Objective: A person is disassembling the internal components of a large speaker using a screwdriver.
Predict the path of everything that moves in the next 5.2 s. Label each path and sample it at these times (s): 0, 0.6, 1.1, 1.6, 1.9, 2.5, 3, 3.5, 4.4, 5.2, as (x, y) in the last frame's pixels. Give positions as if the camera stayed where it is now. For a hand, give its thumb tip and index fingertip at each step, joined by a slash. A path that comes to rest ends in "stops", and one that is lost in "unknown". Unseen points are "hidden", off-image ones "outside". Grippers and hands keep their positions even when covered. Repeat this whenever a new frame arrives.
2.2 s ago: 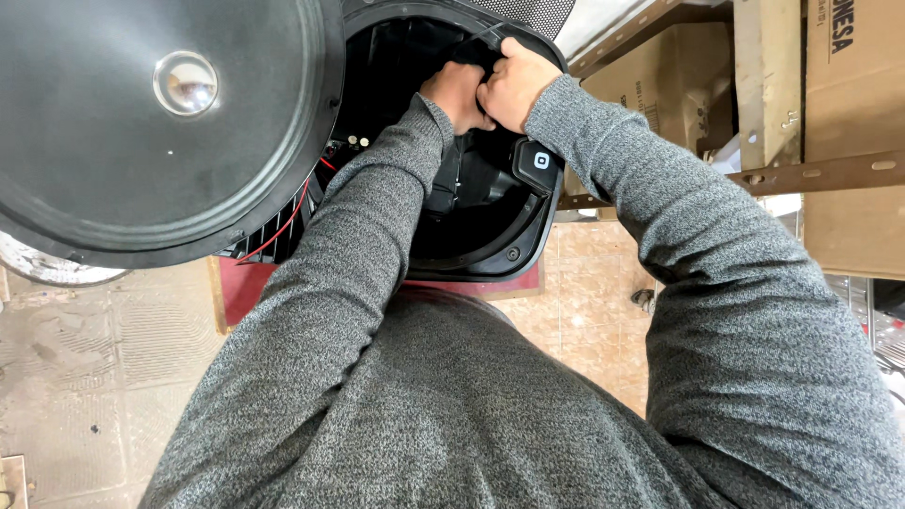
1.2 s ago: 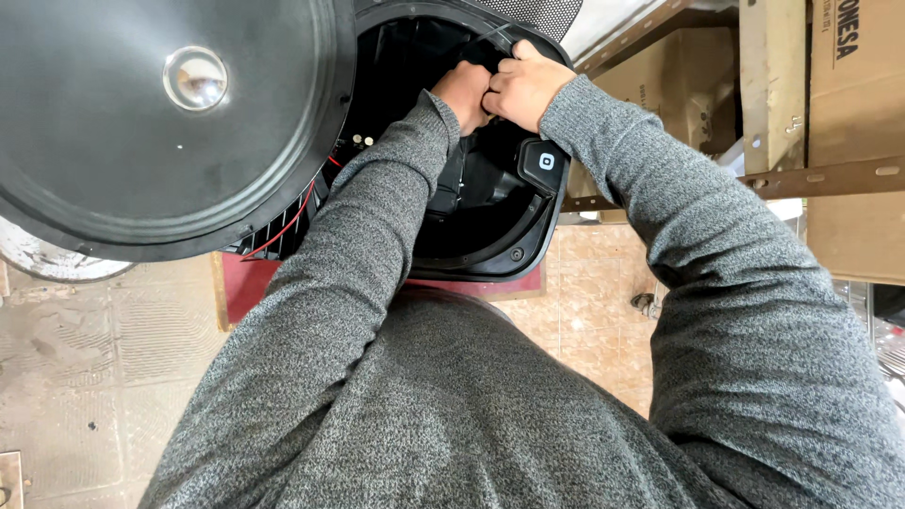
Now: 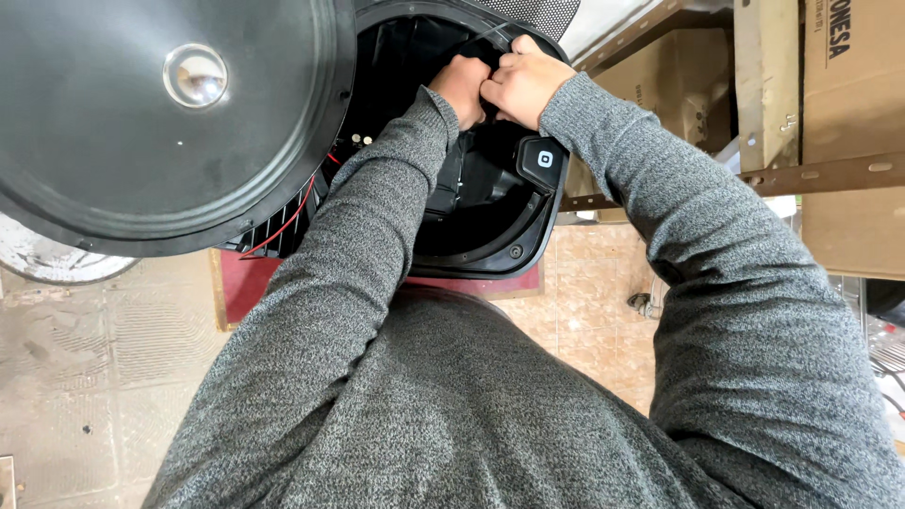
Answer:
left hand: (480, 116)/(481, 99) (486, 134)/(485, 99) (474, 121)/(477, 122) (487, 126)/(480, 108) (488, 124)/(482, 110) (485, 115)/(479, 107) (481, 114)/(478, 111) (480, 107)/(478, 107) (472, 98)/(473, 106) (475, 99)/(476, 106)
right hand: (495, 118)/(503, 98) (490, 104)/(506, 103) (478, 117)/(508, 102) (483, 100)/(496, 101) (485, 91)/(503, 97) (485, 97)/(504, 94) (484, 92)/(498, 96) (487, 98)/(503, 91) (472, 87)/(480, 98) (471, 90)/(478, 95)

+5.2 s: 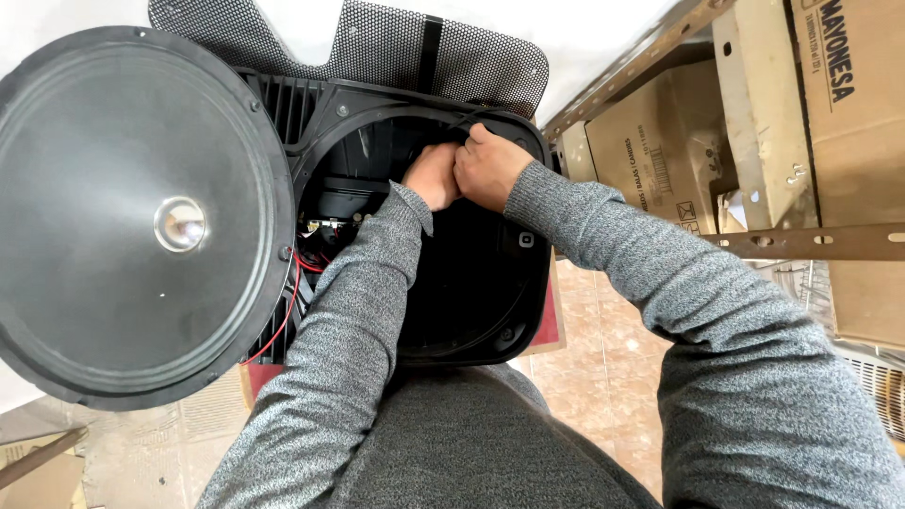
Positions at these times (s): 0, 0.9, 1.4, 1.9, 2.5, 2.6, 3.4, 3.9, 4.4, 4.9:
black and yellow screwdriver: hidden hidden hidden hidden hidden hidden (466, 172) (465, 184) (517, 200) (567, 228)
left hand: (462, 172)/(465, 177) (459, 178)/(462, 176) (460, 173)/(465, 174) (457, 175)/(460, 174) (455, 183)/(455, 173) (463, 186)/(461, 175) (462, 196)/(450, 172) (457, 198)/(437, 187) (518, 224)/(501, 207) (451, 238)/(445, 235)
right hand: (458, 163)/(466, 166) (460, 168)/(467, 165) (460, 158)/(473, 167) (459, 158)/(469, 166) (457, 158)/(473, 167) (458, 154)/(475, 166) (465, 184)/(474, 167) (455, 198)/(474, 176) (503, 212)/(518, 189) (623, 238)/(625, 204)

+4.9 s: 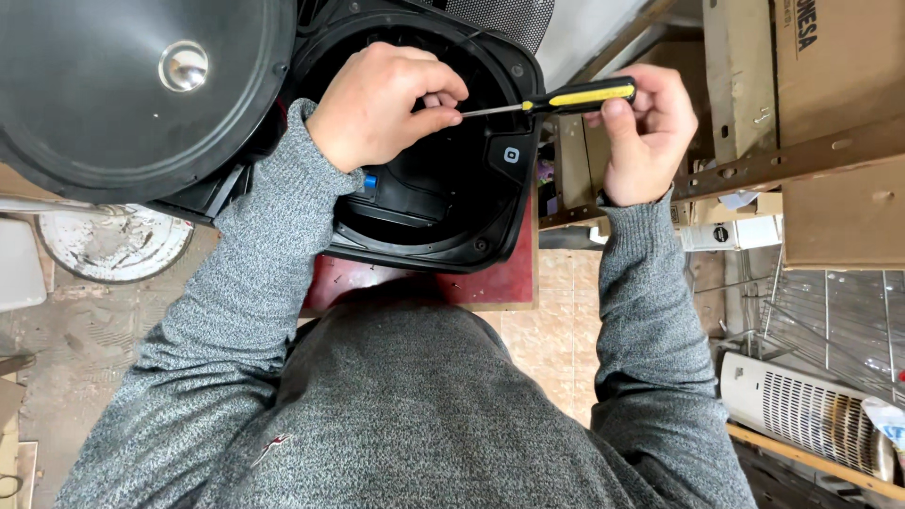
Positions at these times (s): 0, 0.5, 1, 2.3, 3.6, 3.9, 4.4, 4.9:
black and yellow screwdriver: (566, 100) (512, 156) (521, 166) (525, 157) (486, 164) (541, 168) (584, 221) (583, 222)
left hand: (458, 113)/(453, 105) (452, 170)/(456, 159) (449, 177)/(453, 168) (440, 161)/(447, 158) (500, 196)/(501, 152) (478, 134)/(473, 128) (441, 184)/(436, 177) (412, 142)/(406, 139)
right hand: (615, 96)/(619, 81) (555, 161)/(558, 142) (563, 167)/(562, 150) (577, 157)/(569, 148) (501, 177)/(518, 153) (569, 180)/(586, 155) (625, 237)/(645, 207) (615, 236)/(633, 208)

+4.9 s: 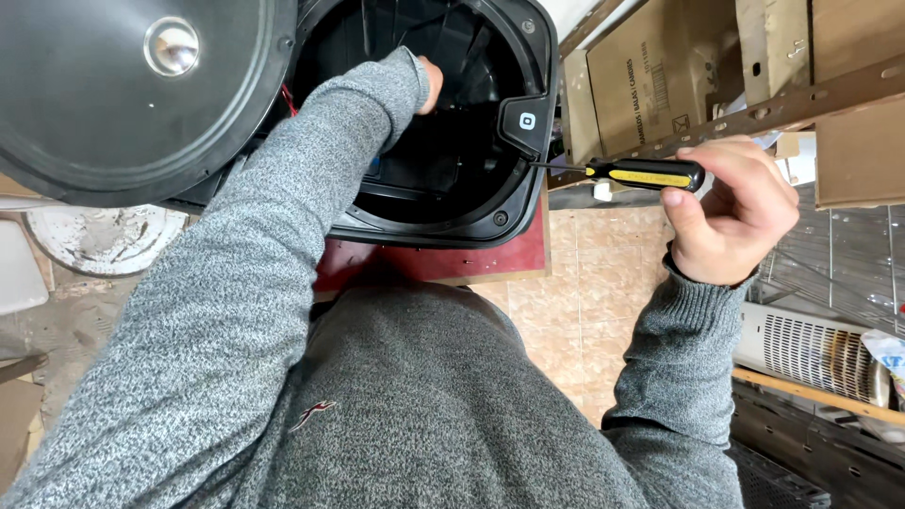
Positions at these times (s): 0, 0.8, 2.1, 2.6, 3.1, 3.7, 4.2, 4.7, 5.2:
black and yellow screwdriver: (629, 173) (639, 181) (580, 97) (720, 9) (689, 32) (558, 98) (561, 85) (572, 66) (564, 67)
thin black wires with white connectors: (438, 25) (431, 22) outside outside outside (550, 70) (507, 68) outside (535, 25)
left hand: (418, 106)/(410, 103) (448, 130)/(449, 112) outside unknown
right hand: (668, 184)/(683, 154) (678, 193)/(691, 163) (536, 96)/(568, 3) outside outside/(667, 9) (542, 111)/(536, 102) (544, 97)/(536, 75) (563, 74)/(557, 33) (509, 54)/(511, 41)

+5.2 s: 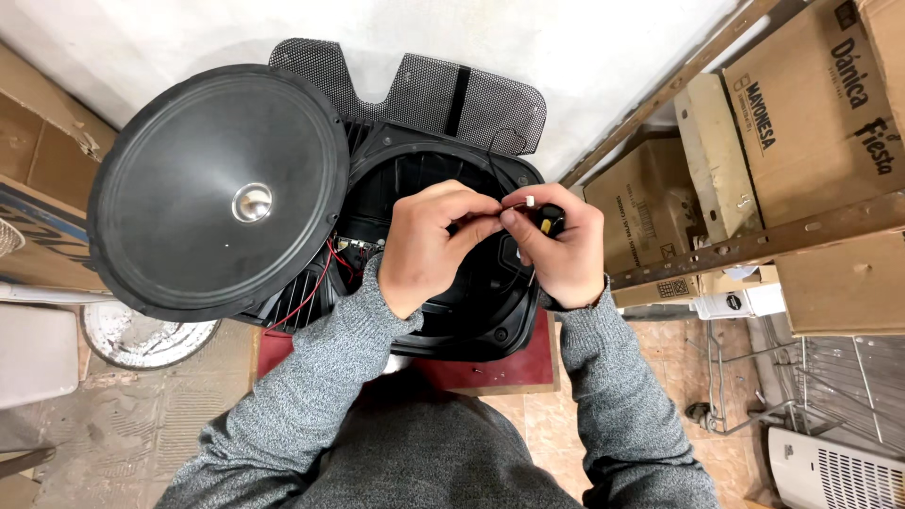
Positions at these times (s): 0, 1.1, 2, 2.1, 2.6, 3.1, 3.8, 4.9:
black and yellow screwdriver: (547, 222) (560, 234) (553, 237) (560, 233) (579, 213) (684, 206) (524, 247) (618, 170)
thin black wires with white connectors: (515, 206) (510, 201) (502, 211) (501, 208) (493, 174) (533, 163) (513, 205) (499, 202)
left hand: (497, 215)/(504, 207) (483, 223)/(494, 189) (490, 213)/(496, 201) (478, 206)/(484, 195) (444, 178)/(439, 177) (451, 171)/(449, 175) (513, 169)/(512, 173) (397, 199)/(394, 186)
right hand: (505, 212)/(506, 203) (520, 208)/(526, 200) (510, 210)/(511, 199) (514, 206)/(514, 198) (534, 188)/(537, 180) (641, 155)/(658, 156) (485, 268)/(486, 207) (599, 152)/(596, 152)

